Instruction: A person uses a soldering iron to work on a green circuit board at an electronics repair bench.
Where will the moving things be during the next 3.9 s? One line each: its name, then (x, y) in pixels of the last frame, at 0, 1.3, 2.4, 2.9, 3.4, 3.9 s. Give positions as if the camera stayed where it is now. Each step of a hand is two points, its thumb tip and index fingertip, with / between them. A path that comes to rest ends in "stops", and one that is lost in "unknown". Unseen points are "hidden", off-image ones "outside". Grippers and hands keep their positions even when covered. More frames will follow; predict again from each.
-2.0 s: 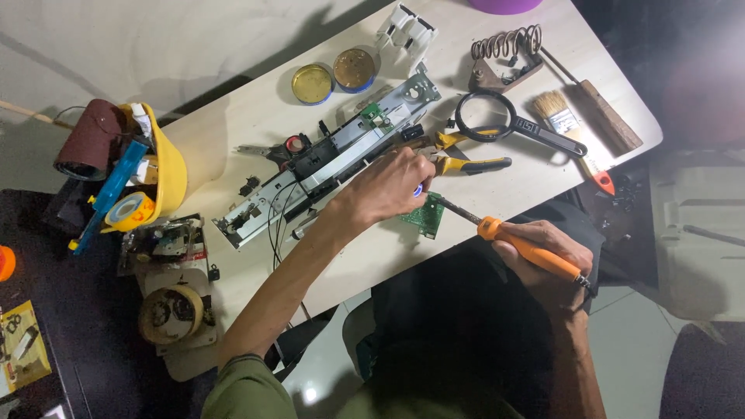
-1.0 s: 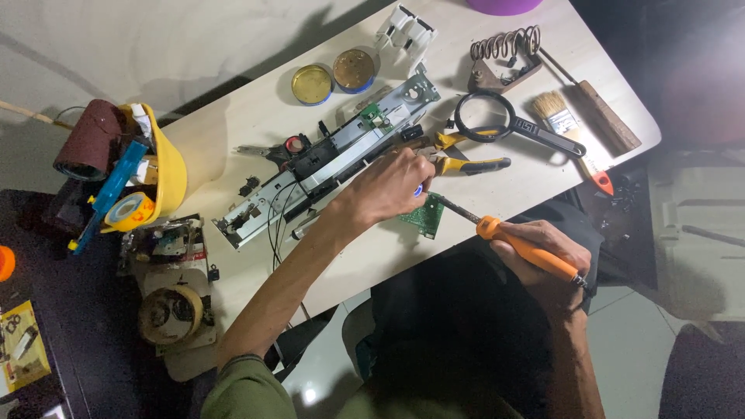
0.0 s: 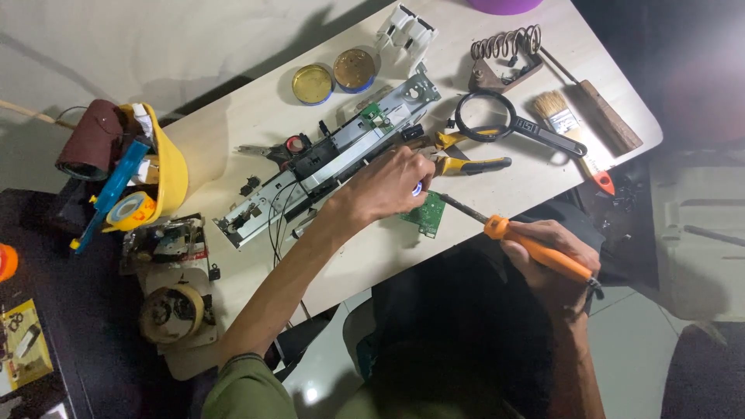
orange soldering iron: (516, 239) (588, 271) (602, 281) (600, 269) (600, 267) (607, 273)
blue and red solder wire spool: (417, 187) (341, 245) stops
left hand: (420, 184)/(420, 190) (372, 265)/(366, 256) unknown
right hand: (504, 238)/(513, 225) (599, 275)/(594, 253) (605, 284)/(613, 259) (600, 280)/(607, 253) (598, 275)/(602, 253) (599, 286)/(609, 262)

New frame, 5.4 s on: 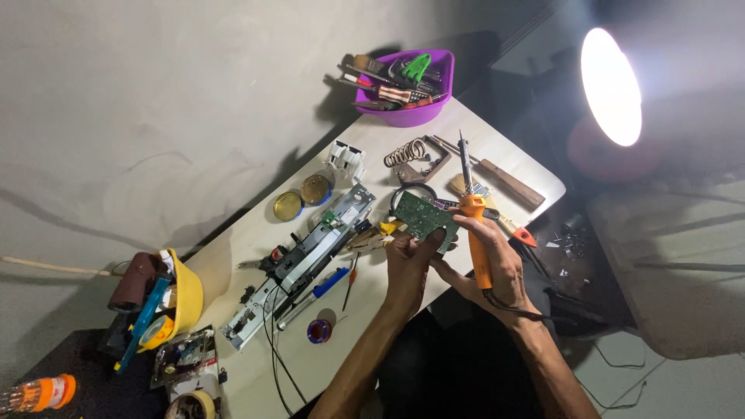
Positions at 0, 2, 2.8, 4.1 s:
orange soldering iron: (473, 213) (548, 339) (439, 139) (440, 154)
green circuit board: (426, 220) (397, 215) (412, 211) (406, 211)
left hand: (443, 230)/(431, 245) (403, 226)/(417, 201) (410, 227)/(413, 221) (410, 230)/(426, 202)
right hand: (437, 260)/(458, 215) outside/(589, 362) (443, 123)/(438, 163) unknown

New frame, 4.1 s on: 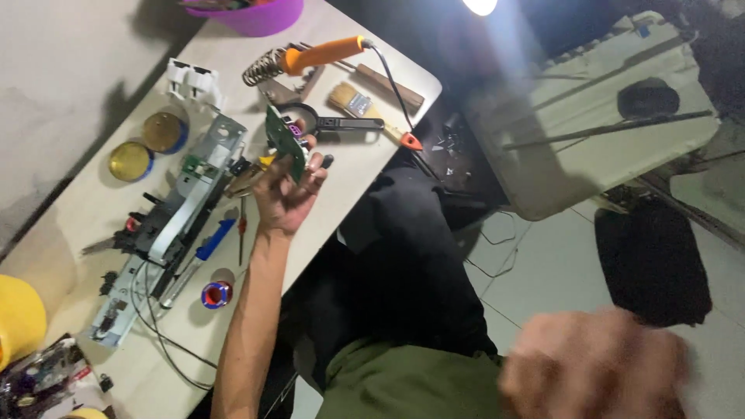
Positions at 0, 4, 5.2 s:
green circuit board: (286, 143) (294, 130) (294, 132)

